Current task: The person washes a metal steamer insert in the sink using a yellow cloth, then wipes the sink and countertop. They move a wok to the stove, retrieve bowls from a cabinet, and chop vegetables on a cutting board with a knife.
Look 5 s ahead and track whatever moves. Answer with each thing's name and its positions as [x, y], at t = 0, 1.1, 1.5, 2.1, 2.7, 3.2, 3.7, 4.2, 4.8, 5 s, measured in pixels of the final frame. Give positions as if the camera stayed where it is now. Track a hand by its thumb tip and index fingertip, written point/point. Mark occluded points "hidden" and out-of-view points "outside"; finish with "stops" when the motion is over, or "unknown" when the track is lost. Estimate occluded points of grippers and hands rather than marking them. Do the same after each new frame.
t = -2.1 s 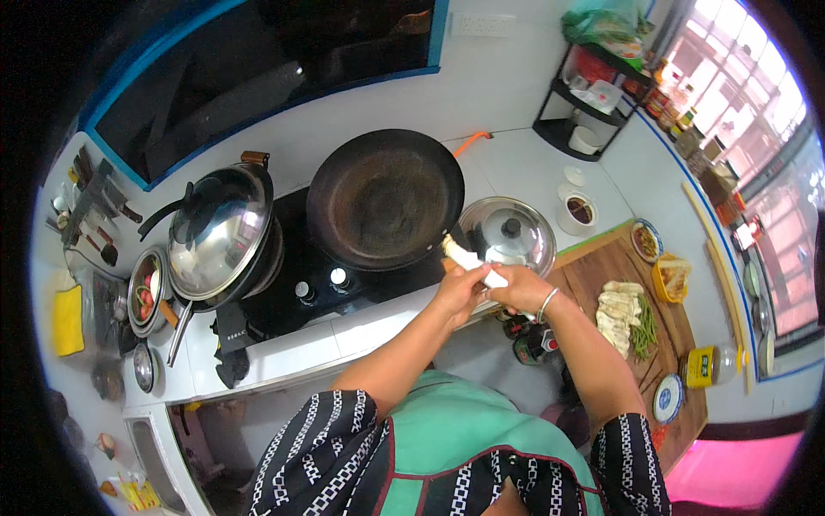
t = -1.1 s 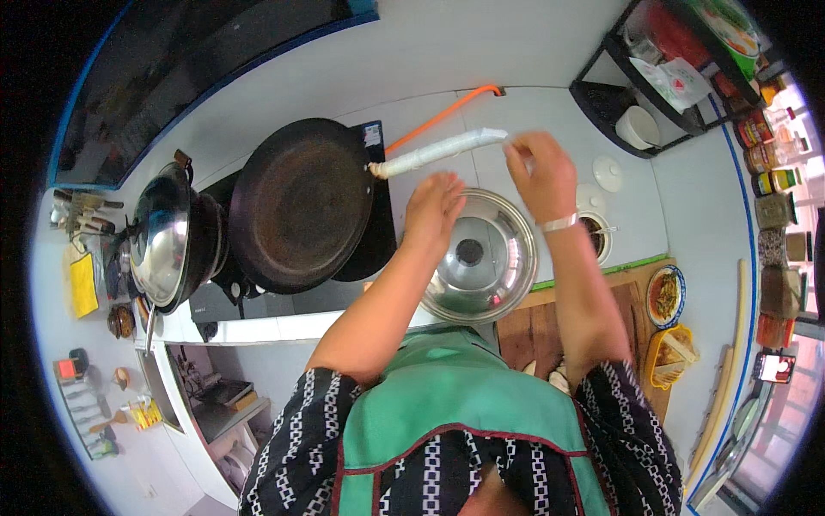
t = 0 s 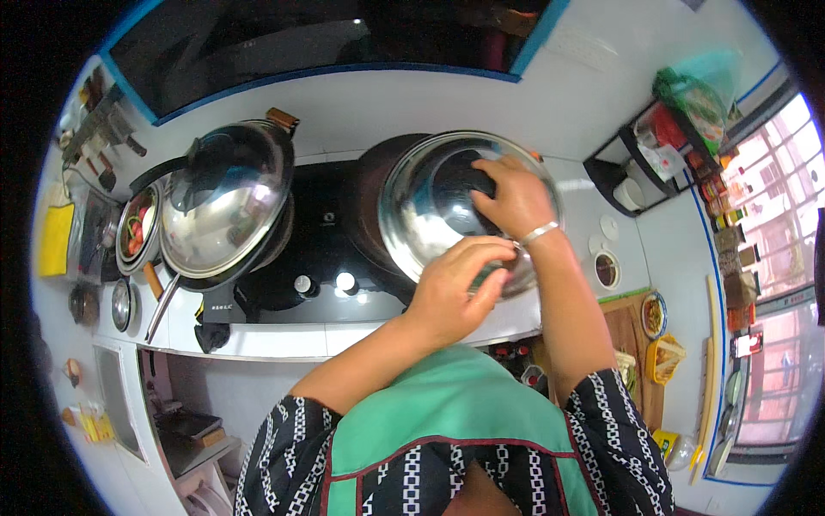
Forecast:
domed steel lid with black knob: [465, 209] [421, 197] stops
left hand: [499, 275]/[507, 257] [386, 256]/[386, 254] [423, 266]/[424, 262] [358, 378]/[356, 371] [198, 439]/[196, 434] [223, 458]/[223, 455] outside outside outside outside
right hand: [483, 193]/[483, 167] [500, 243]/[496, 257] [490, 244]/[482, 257] [365, 358]/[359, 365] [200, 431]/[205, 434] [225, 449]/[227, 447] outside outside outside outside

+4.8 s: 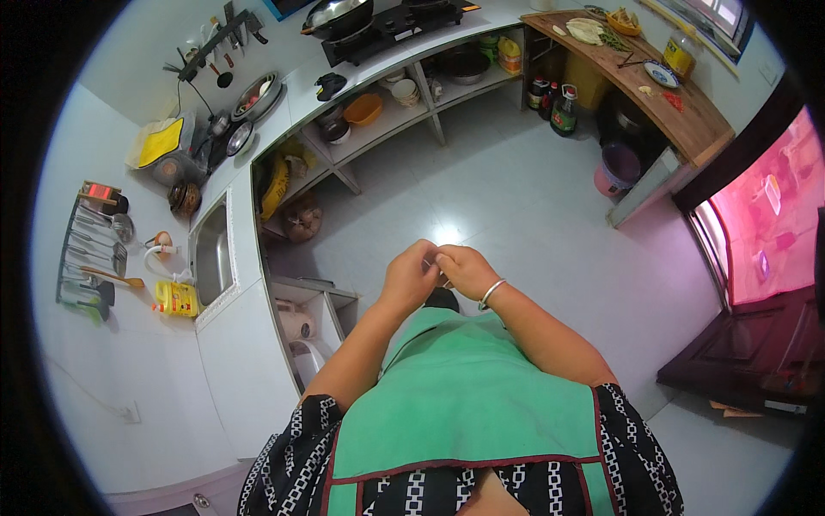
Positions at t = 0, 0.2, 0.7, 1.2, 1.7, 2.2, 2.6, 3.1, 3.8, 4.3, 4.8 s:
left hand: [438, 262]/[435, 255] [430, 252]/[427, 246] [381, 192]/[380, 187] [317, 114]/[321, 114] [337, 124]/[338, 124] [342, 127]/[339, 125] [350, 118]/[347, 116] [352, 123]/[349, 116] [351, 124]/[347, 119] [347, 125]/[344, 119] [333, 120]/[329, 120]
right hand: [441, 257]/[437, 269] [433, 246]/[429, 258] [383, 191]/[380, 191] [325, 101]/[325, 105] [340, 114]/[340, 118] [345, 121]/[343, 121] [363, 117]/[357, 114] [358, 86]/[357, 88] [356, 78]/[356, 81] [360, 76]/[360, 80] [366, 92]/[364, 97]

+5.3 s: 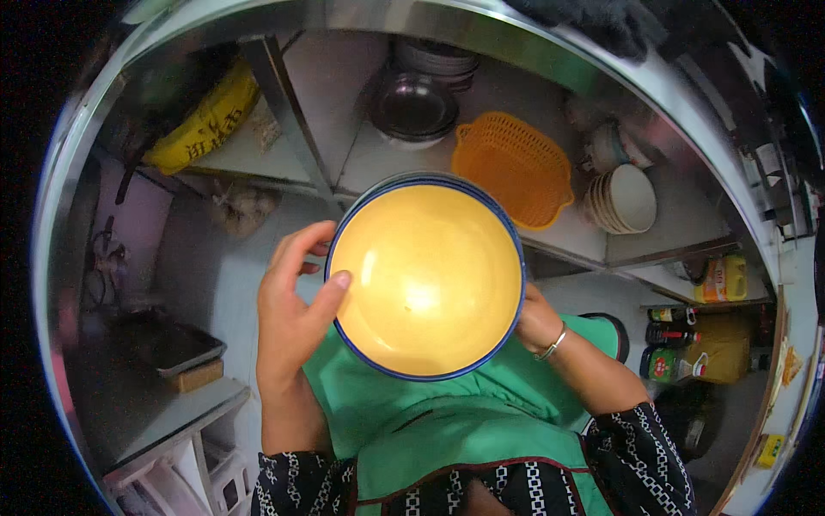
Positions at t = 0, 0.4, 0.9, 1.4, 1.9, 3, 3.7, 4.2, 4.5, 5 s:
stacked yellow bowls with blue rims: [427, 279] [398, 344] [425, 284] [507, 160] [560, 212] stops
large blue-and-white patterned bowl: [419, 177] [461, 287] [406, 381] [426, 311] [423, 309] [419, 298] [420, 296] [432, 308] [364, 92] [507, 7]
clear glass bowl: hidden hidden [383, 386] [397, 357] [413, 323] [405, 317] [412, 315] [393, 330] [308, 250] [312, 264]
left hand: [341, 278]/[328, 228] [365, 292]/[363, 266] [363, 222]/[350, 221] [456, 137]/[441, 118] [330, 281]/[369, 283] [350, 333]/[365, 301] [361, 334]/[367, 302] [347, 358]/[340, 308] [217, 290]/[236, 233] [267, 342]/[260, 295]
right hand: [490, 293]/[480, 285] [458, 339]/[451, 329] [461, 342]/[456, 326] [465, 344]/[461, 327] [475, 334]/[467, 318] [485, 344]/[482, 336] [472, 272]/[473, 233] [485, 254]/[487, 233] [573, 0]/outside [582, 23]/[577, 28]

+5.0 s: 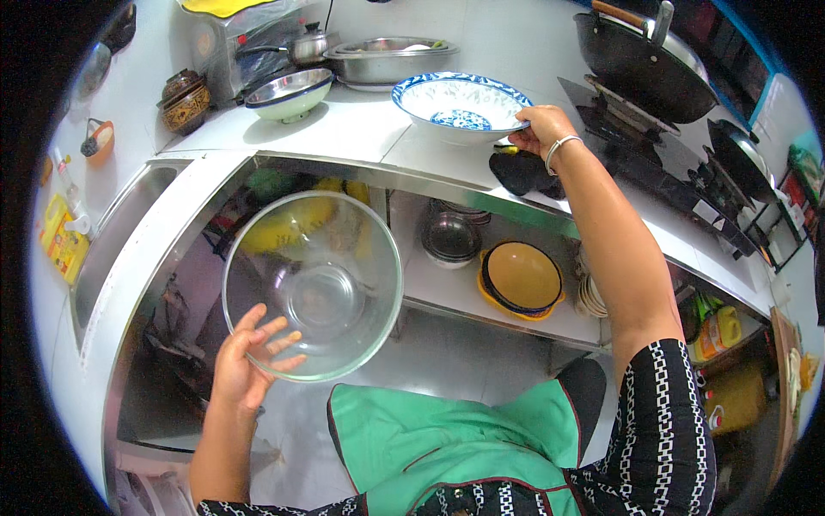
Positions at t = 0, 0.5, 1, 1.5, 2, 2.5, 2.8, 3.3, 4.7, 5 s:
stacked yellow bowls with blue rims: [522, 276] [522, 276] [522, 276] [522, 276] [518, 273] [524, 259] [476, 315] [458, 319] [529, 220] [521, 224]
large blue-and-white patterned bowl: [463, 107] [471, 124] stops
clear glass bowl: [313, 286] [402, 332] [442, 358] [444, 358] [452, 356] [453, 354] [459, 404] [490, 386] [526, 235] [519, 236]
left hand: [260, 331]/[264, 306] [356, 362]/[353, 344] [409, 381]/[397, 367] [414, 381]/[399, 367] [421, 381]/[406, 366] [423, 377]/[408, 363] [424, 372]/[423, 363] [412, 352]/[422, 349] [498, 235]/[496, 229] [504, 254]/[506, 249]
right hand: [517, 110]/[516, 116] [528, 118]/[539, 128] [539, 311]/[529, 301] [538, 291]/[532, 274] [549, 268]/[555, 258] [556, 259]/[554, 255] [505, 303]/[505, 298] [518, 300]/[520, 284] [549, 234]/[536, 227] [540, 232]/[526, 232]

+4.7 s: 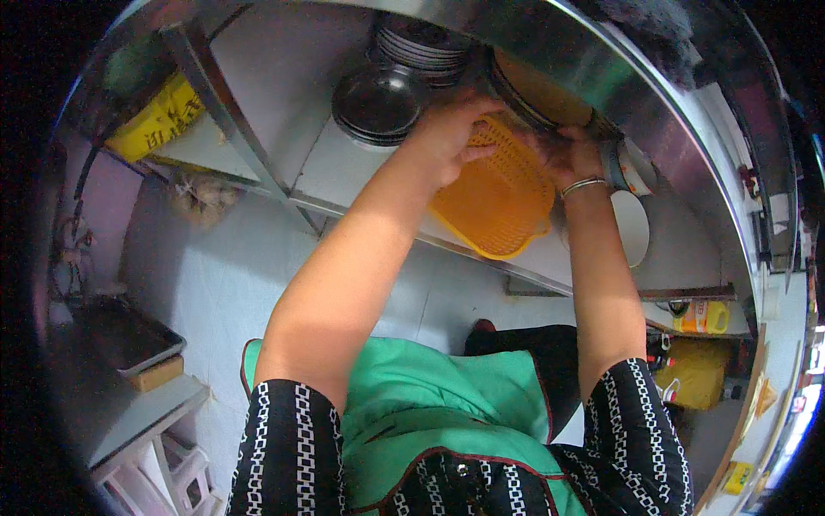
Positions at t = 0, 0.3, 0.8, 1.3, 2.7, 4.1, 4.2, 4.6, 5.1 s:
orange plastic basket: [496, 196] [499, 226] [500, 244] [464, 240] stops
stacked yellow bowls with blue rims: [541, 90] [525, 90] [530, 84] hidden hidden hidden hidden hidden hidden
large blue-and-white patterned bowl: hidden hidden hidden outside [755, 467] [746, 450] stops
left hand: [488, 101]/[485, 93] [491, 131]/[494, 125] [488, 125]/[487, 118] [180, 355]/[242, 314] [752, 475]/[745, 471] [739, 446]/[734, 440] [739, 444]/[733, 440] [754, 451]/[745, 455] unknown
right hand: [556, 120]/[536, 107] [541, 115]/[520, 111] [548, 102]/[540, 96] [407, 489]/[372, 457] outside/[718, 513] [698, 514]/[696, 510] [702, 512]/[700, 507] [737, 486]/[736, 482] unknown

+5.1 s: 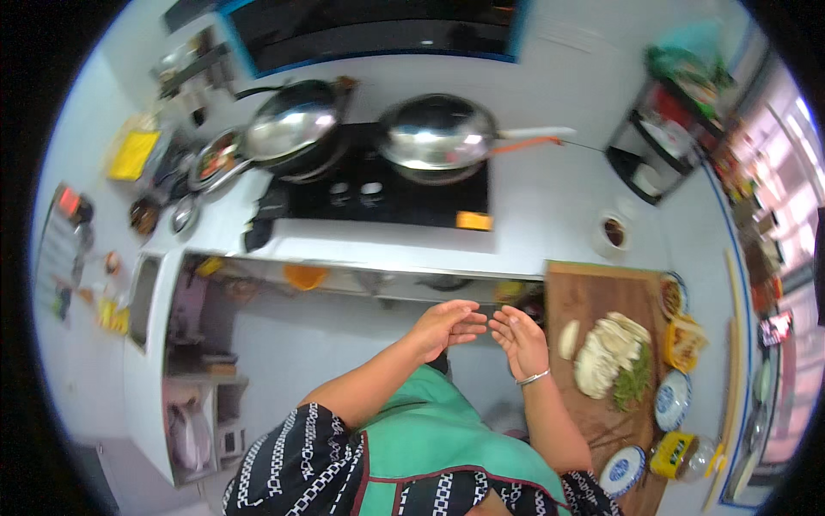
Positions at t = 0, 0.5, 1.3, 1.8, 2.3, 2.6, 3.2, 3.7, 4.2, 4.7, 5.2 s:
cleaver with brown wooden handle: hidden hidden [175, 77] [207, 57] [164, 52] [137, 107] [242, 320] [468, 470] [573, 430] [554, 434] [553, 403]
left hand: [473, 308]/[482, 307] [223, 301]/[233, 296] [168, 101]/[176, 96] [205, 55]/[215, 49] [166, 54]/[174, 42] [145, 113]/[149, 106] [213, 325]/[215, 327] [424, 386]/[437, 388] [552, 370]/[560, 367] [614, 320]/[621, 313] [618, 326]/[622, 319]
right hand: [516, 320]/[507, 312] [242, 288]/[242, 288] [179, 83]/[182, 85] [210, 39]/[221, 38] [163, 37]/[170, 30] [138, 128]/[135, 117] [234, 344]/[253, 344] [421, 466]/[434, 468] [542, 442]/[548, 441] [531, 433]/[523, 434] [530, 399]/[525, 399]

